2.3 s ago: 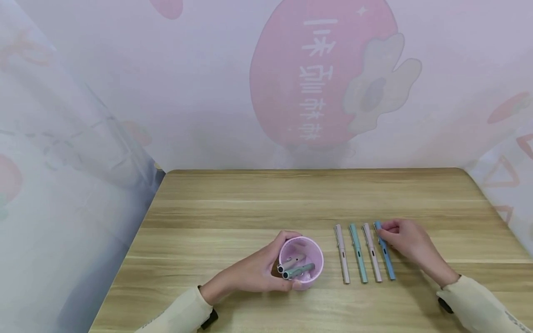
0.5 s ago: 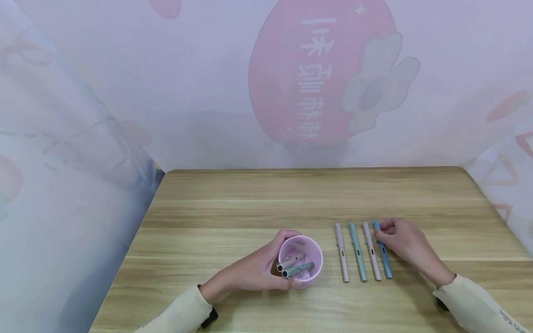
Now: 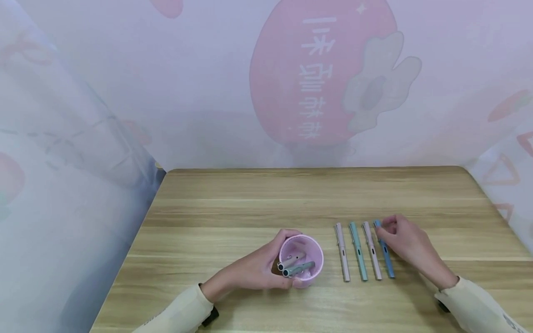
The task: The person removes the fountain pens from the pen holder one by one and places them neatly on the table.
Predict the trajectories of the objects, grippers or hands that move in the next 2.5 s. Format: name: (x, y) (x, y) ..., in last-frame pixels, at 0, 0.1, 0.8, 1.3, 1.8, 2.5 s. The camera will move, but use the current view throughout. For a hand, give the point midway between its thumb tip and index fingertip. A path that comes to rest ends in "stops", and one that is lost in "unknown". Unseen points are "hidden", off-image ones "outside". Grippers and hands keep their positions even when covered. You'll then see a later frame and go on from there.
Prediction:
right hand: (368, 225) (368, 223) (353, 222) (340, 230) (333, 235) (314, 244)

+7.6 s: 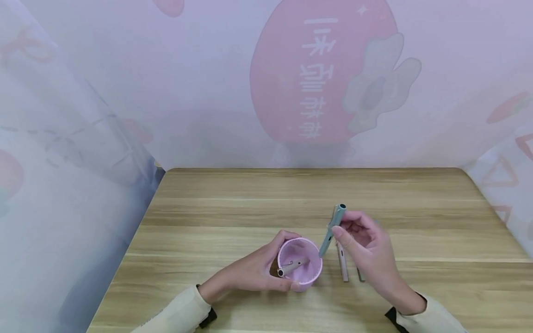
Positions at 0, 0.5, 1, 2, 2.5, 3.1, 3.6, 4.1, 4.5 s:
mint green fountain pen: hidden (345, 230) (358, 232) (379, 234) (387, 237) (395, 239) (399, 239) (400, 244) (401, 249)

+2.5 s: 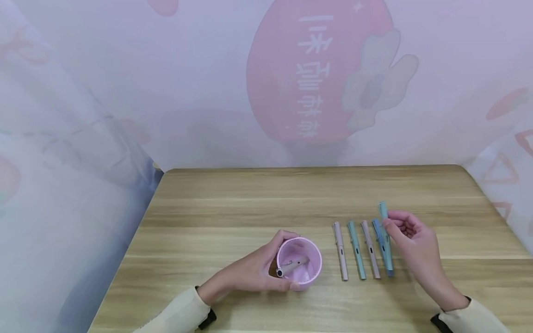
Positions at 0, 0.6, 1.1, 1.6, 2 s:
mint green fountain pen: (386, 236) (395, 237) (399, 238) (400, 242) (400, 247)
right hand: (374, 218) (382, 217) (383, 220) (382, 223) (382, 228)

